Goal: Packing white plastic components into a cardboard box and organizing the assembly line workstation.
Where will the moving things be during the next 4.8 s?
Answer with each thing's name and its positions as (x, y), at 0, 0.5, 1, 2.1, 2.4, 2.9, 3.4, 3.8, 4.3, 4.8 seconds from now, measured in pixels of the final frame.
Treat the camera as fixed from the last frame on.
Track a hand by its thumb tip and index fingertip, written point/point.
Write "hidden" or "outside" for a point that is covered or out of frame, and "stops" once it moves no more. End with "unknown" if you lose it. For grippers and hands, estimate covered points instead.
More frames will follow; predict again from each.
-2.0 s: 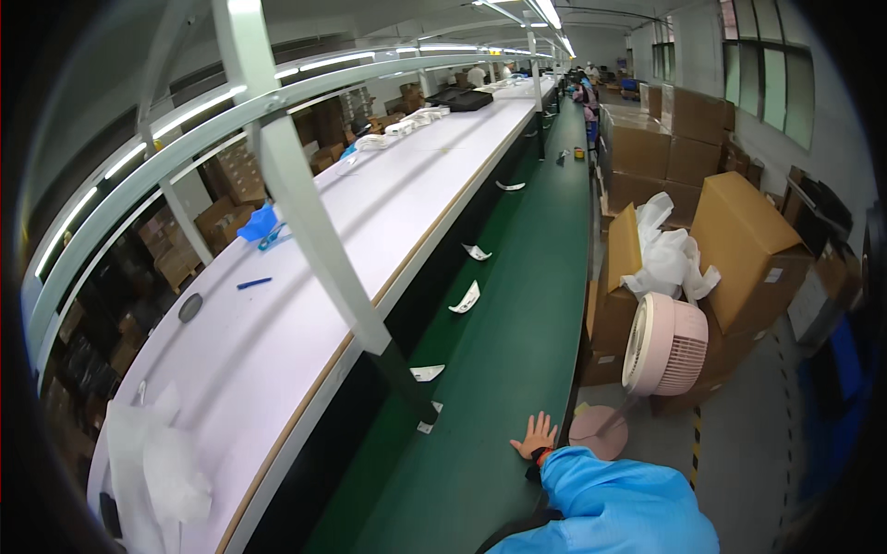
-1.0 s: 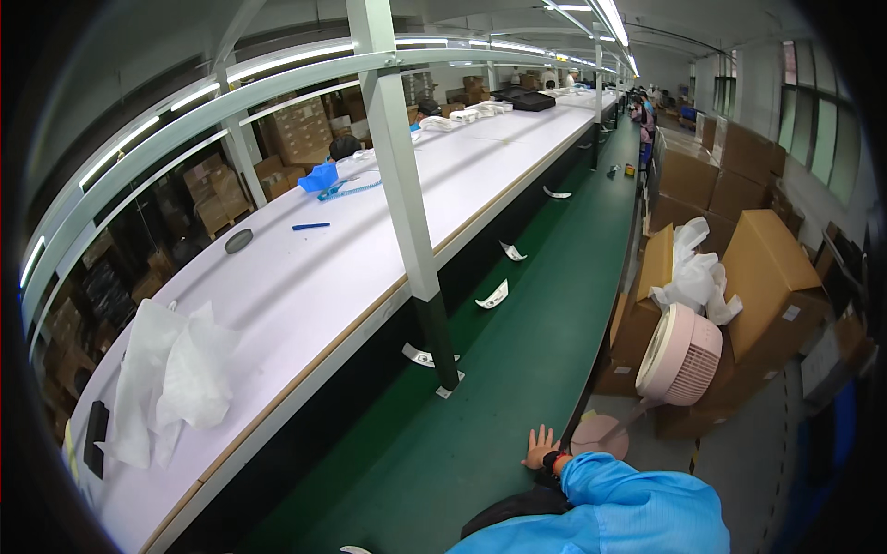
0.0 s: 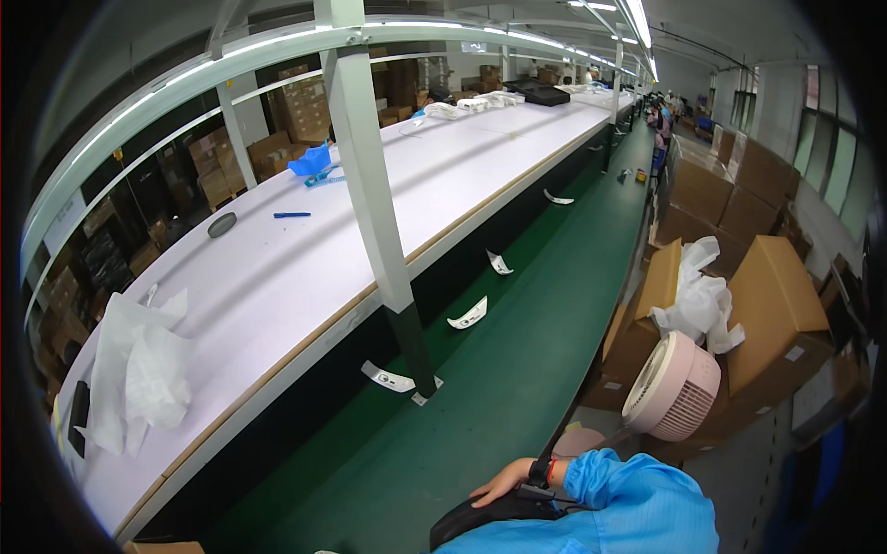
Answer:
white curved plastic component stack: (326, 551) (329, 550) outside outside outside (347, 537) (350, 551) outside outside (330, 543)
white curved plastic component: (388, 378) (388, 378) (388, 378) (332, 432) (309, 483) hidden hidden hidden hidden hidden
white curved plastic component: (470, 314) (470, 314) (470, 314) (470, 314) (470, 314) (470, 314) (470, 314) (411, 383) (416, 388) (391, 499)
left hand: outside outside outside outside (359, 543)/(357, 548) (339, 522)/(346, 519) (344, 538)/(351, 539) outside outside (347, 535)/(339, 529)
right hand: (474, 504)/(472, 499) (459, 532)/(450, 528) (486, 526)/(476, 523) (364, 419)/(370, 419) (365, 459)/(365, 453) (379, 540)/(355, 529) (384, 492)/(383, 490) (374, 411)/(391, 388) (379, 403)/(385, 404) (368, 500)/(371, 495)

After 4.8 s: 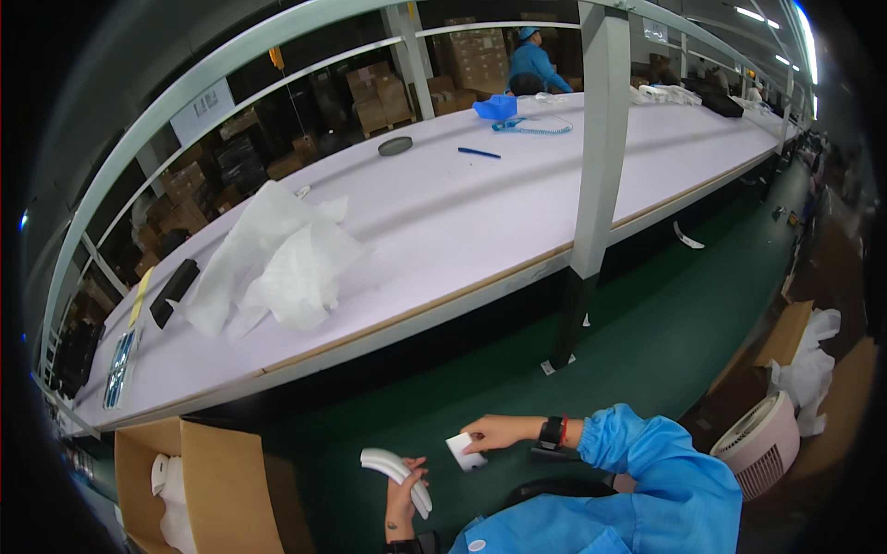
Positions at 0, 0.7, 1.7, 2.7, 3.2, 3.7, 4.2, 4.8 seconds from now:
white curved plastic component stack: (398, 474) (459, 483) (476, 490) (432, 492) (431, 499) (418, 477) (451, 472) (463, 479)
white curved plastic component: (466, 450) (472, 470) hidden hidden hidden hidden hidden hidden
white curved plastic component: (586, 321) (586, 321) (586, 321) (519, 332) (511, 338) (435, 421) (450, 463) hidden
left hand: (420, 472)/(414, 463) (480, 490)/(481, 472) (487, 471)/(491, 464) (426, 470)/(432, 472) (427, 478)/(433, 481) (421, 458)/(426, 454) (456, 460)/(455, 447) (473, 466)/(474, 456)
right hand: (465, 447)/(468, 442) (453, 440)/(455, 445) (438, 468)/(443, 462) (510, 375)/(507, 348) (491, 379)/(497, 357) (443, 406)/(441, 396) (455, 433)/(445, 430) (455, 445)/(447, 443)

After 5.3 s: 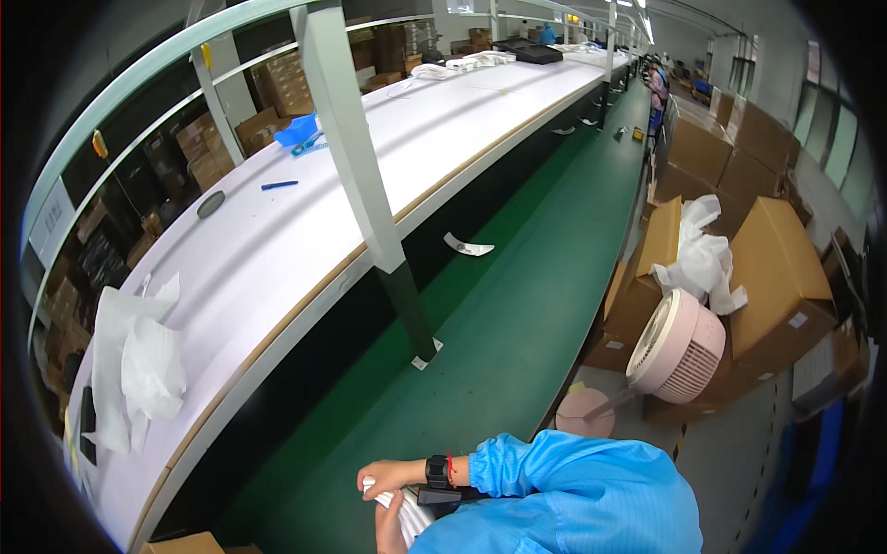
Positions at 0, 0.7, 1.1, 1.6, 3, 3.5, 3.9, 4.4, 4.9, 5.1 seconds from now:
white curved plastic component stack: (401, 507) (376, 509) (380, 512) (379, 508) (377, 493) (372, 500) (365, 502) stops
left hand: (396, 483)/(393, 471) (364, 495)/(366, 486) (363, 495)/(368, 487) (363, 494)/(365, 486) (364, 491)/(365, 484) (359, 500)/(370, 491) (381, 512)/(357, 495) (377, 512)/(357, 496) (378, 505)/(359, 494) (360, 508)/(360, 497)
right hand: (368, 497)/(365, 489) (354, 482)/(359, 488) (379, 520)/(374, 494) (371, 492)/(369, 503) (381, 510)/(364, 497) (381, 515)/(366, 496) stops

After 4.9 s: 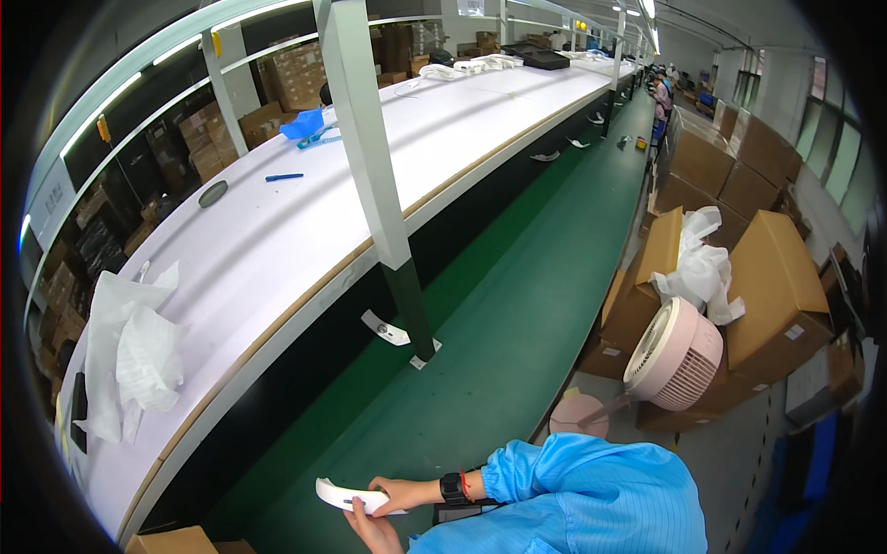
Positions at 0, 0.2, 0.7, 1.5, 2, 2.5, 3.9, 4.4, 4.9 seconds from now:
white curved plastic component stack: (355, 499) (356, 502) (358, 500) (361, 509) (354, 511) (338, 499) (376, 489) (357, 489) (376, 495)
white curved plastic component: (387, 330) (387, 330) (387, 330) (387, 330) (336, 372) (303, 437) (318, 547) (367, 545) outside
left hand: (374, 504)/(355, 492) (356, 507)/(356, 496) (373, 509)/(351, 495) (347, 508)/(352, 506) (349, 509)/(347, 510) (344, 494)/(328, 501) (375, 484)/(369, 483) (371, 486)/(353, 495) (385, 494)/(357, 493)
right hand: (373, 514)/(369, 493) (379, 517)/(372, 498) (380, 515)/(372, 497) (376, 461)/(379, 437) (385, 377)/(388, 367) (338, 386)/(341, 392) (388, 497)/(367, 478) (380, 460)/(384, 464) (361, 461)/(357, 476)

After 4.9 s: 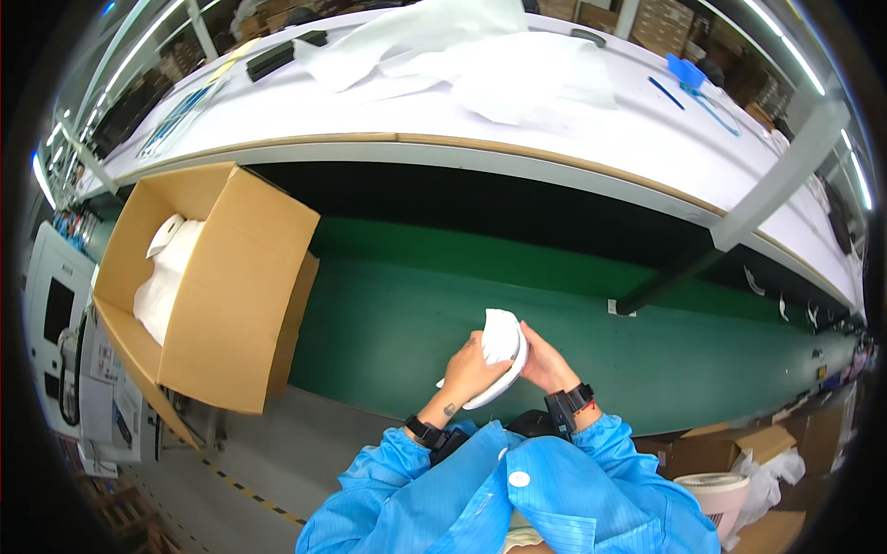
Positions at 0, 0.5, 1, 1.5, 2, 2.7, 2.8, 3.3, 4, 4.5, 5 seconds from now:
white curved plastic component stack: (499, 353) (501, 360) (469, 360) (335, 338) (90, 204) (145, 279) (148, 277) (153, 286) (151, 294) stops
left hand: (510, 361)/(485, 336) (514, 371)/(488, 344) (485, 376)/(459, 342) (348, 377)/(321, 319) (103, 207)/(80, 206) (153, 289)/(140, 276) (155, 286)/(144, 274) (156, 292)/(157, 280) (153, 268)/(152, 282) (155, 265)/(152, 279) (152, 265)/(147, 274)
right hand: (526, 321)/(503, 326) (525, 319)/(503, 325) (492, 326)/(474, 330) (452, 313)/(424, 320) (384, 327)/(373, 328) (481, 369)/(478, 373) (489, 369)/(482, 373) (489, 367)/(483, 375) (487, 371)/(481, 380) (490, 364)/(486, 373) (486, 347)/(488, 353)

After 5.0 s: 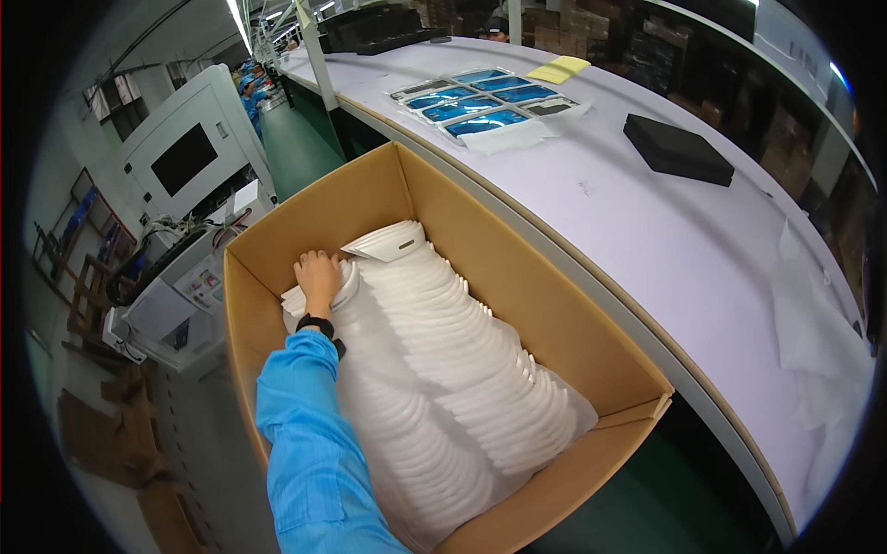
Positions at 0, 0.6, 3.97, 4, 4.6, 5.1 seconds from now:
left hand: (344, 258)/(329, 259) (338, 267)/(330, 264) (446, 196)/(442, 171) (454, 196)/(451, 170) (681, 489)/(710, 453) (635, 541)/(667, 523)
right hand: (617, 547)/(611, 548) outside outside outside outside outside

